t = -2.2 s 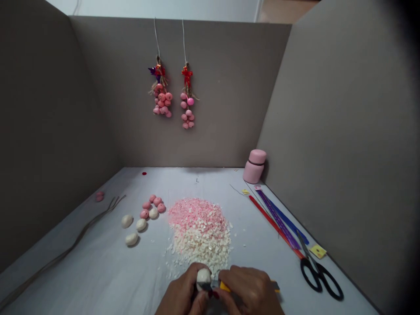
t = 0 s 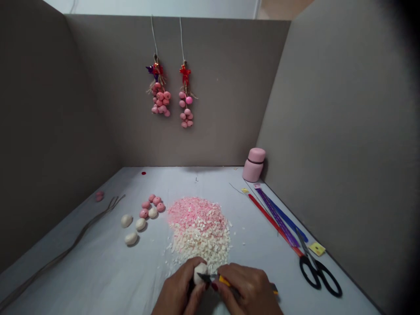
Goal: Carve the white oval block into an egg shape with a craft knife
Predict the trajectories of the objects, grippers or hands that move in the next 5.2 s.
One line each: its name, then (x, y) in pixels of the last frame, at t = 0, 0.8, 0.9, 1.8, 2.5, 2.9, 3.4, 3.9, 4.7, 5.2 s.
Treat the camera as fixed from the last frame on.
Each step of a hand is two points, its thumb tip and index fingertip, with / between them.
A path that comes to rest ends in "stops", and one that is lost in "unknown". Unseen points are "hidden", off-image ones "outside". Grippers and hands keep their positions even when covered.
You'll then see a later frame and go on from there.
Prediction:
yellow craft knife: (224, 280) (223, 281) (224, 279) (222, 282) (230, 266) (224, 278) (231, 264) (225, 275) (226, 277) (232, 261)
left hand: (203, 281)/(208, 271) (203, 279)/(206, 278) (204, 277)/(206, 280) (201, 282)/(205, 274) (202, 276)/(204, 260) (202, 277)/(205, 270) (203, 281)/(203, 273) (204, 271)/(206, 265) (204, 269)/(210, 281) (204, 271)/(211, 281)
right hand: (218, 280)/(221, 292) (218, 280)/(220, 292) (219, 277)/(220, 288) (217, 282)/(219, 293) (224, 264)/(226, 278) (220, 278)/(221, 291) (224, 258)/(226, 273) (220, 273)/(223, 290) (221, 276)/(223, 292) (225, 258)/(230, 278)

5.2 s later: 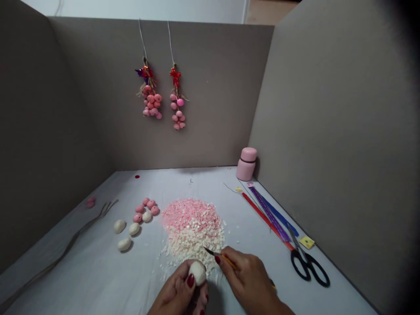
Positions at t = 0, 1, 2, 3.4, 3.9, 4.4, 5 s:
white oval block: (198, 272) (199, 276) (197, 273) (194, 267) (202, 282) (189, 265) (194, 260)
yellow craft knife: (226, 260) (226, 256) (220, 276) (223, 274) (223, 268) (225, 264) (226, 263)
left hand: (198, 272)/(205, 281) (198, 276)/(207, 282) (199, 275)/(205, 282) (191, 262)/(197, 274) (197, 274)/(207, 285) (187, 261)/(192, 261) (190, 258)/(197, 252)
right hand: (219, 258)/(225, 277) (220, 255)/(224, 273) (215, 276)/(218, 291) (217, 273)/(217, 285) (217, 265)/(221, 283) (217, 262)/(223, 280) (218, 263)/(222, 278)

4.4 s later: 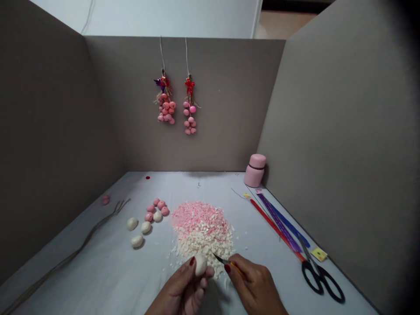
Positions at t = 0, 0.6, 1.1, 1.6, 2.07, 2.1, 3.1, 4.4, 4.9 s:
white oval block: (200, 264) (204, 261) (204, 269) (206, 268) (206, 272) (206, 272) (206, 272) (205, 267) (205, 270)
yellow craft knife: (234, 267) (234, 266) (233, 274) (229, 277) stops
left hand: (198, 260)/(202, 261) (200, 259)/(207, 253) (205, 266)/(204, 262) (207, 272)/(210, 258) (208, 276)/(208, 269) (208, 275)/(208, 270) (210, 277)/(208, 273) (212, 279)/(208, 261) (212, 276)/(213, 274)
right hand: (227, 264)/(232, 283) (227, 265)/(231, 281) (225, 273)/(228, 288) (223, 277)/(223, 289) (222, 281)/(224, 294) (222, 281)/(224, 294) (223, 280)/(224, 293) (222, 279)/(227, 293) (222, 276)/(228, 290)

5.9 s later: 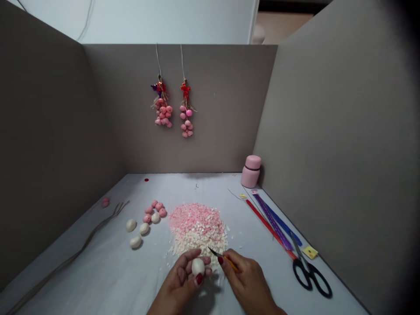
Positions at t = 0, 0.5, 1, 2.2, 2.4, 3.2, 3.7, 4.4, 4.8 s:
white oval block: (198, 267) (204, 282) (199, 276) (195, 282) (194, 278) (198, 278) stops
yellow craft knife: (229, 262) (226, 267) (219, 286) (219, 279) (225, 267) (218, 287) (222, 281) (223, 274) (219, 286)
left hand: (200, 272)/(200, 252) (205, 289)/(204, 269) (201, 281)/(201, 272) (200, 287)/(200, 282) (196, 281)/(198, 274) (197, 279)/(200, 272) (198, 282)/(200, 271) (200, 284)/(200, 275) (198, 281)/(201, 278)
right hand: (220, 256)/(224, 274) (217, 262)/(220, 281) (211, 283)/(213, 298) (214, 272)/(217, 287) (218, 264)/(221, 279) (212, 286)/(214, 300) (214, 277)/(216, 294) (215, 273)/(219, 292) (212, 283)/(214, 299)

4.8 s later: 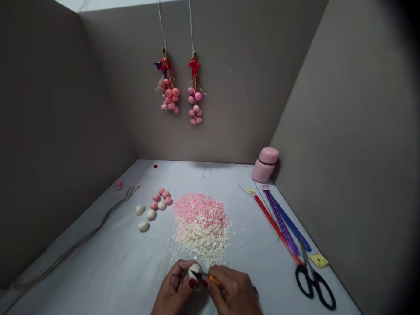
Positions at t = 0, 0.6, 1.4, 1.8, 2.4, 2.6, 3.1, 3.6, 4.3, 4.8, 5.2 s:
yellow craft knife: (215, 280) (220, 272) (214, 280) (218, 271) (215, 278) (221, 267) (223, 266) (218, 275) (220, 273) (216, 277) (218, 277)
left hand: (194, 276)/(198, 271) (193, 272)/(194, 261) (195, 276)/(198, 265) (196, 280)/(200, 267) (196, 281)/(199, 267) (196, 282)/(200, 269) (197, 283)/(199, 266) (194, 277)/(197, 260) (197, 279)/(200, 267) (197, 279)/(201, 268) (195, 279)/(199, 265)
right hand: (208, 278)/(209, 289) (213, 267)/(214, 280) (208, 280)/(209, 290) (214, 265)/(215, 281) (210, 274)/(213, 287) (215, 265)/(217, 280) (215, 263)/(218, 279) (209, 272)/(213, 288) (212, 269)/(216, 285) (210, 277)/(214, 289) (210, 274)/(215, 288)

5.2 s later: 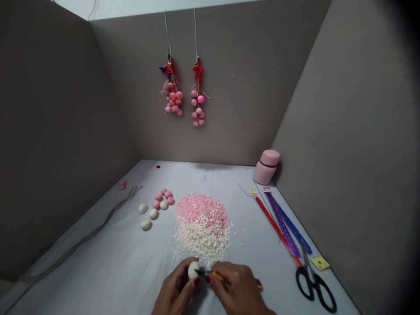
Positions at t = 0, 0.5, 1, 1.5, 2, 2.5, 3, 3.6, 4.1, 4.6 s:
left hand: (195, 277)/(200, 263) (195, 276)/(201, 264) (194, 274)/(199, 260) (194, 275)/(200, 261) (197, 275)/(199, 268) (196, 275)/(198, 264) (192, 271)/(197, 260) (196, 279)/(201, 276) (196, 278)/(199, 283) (194, 282)/(201, 270)

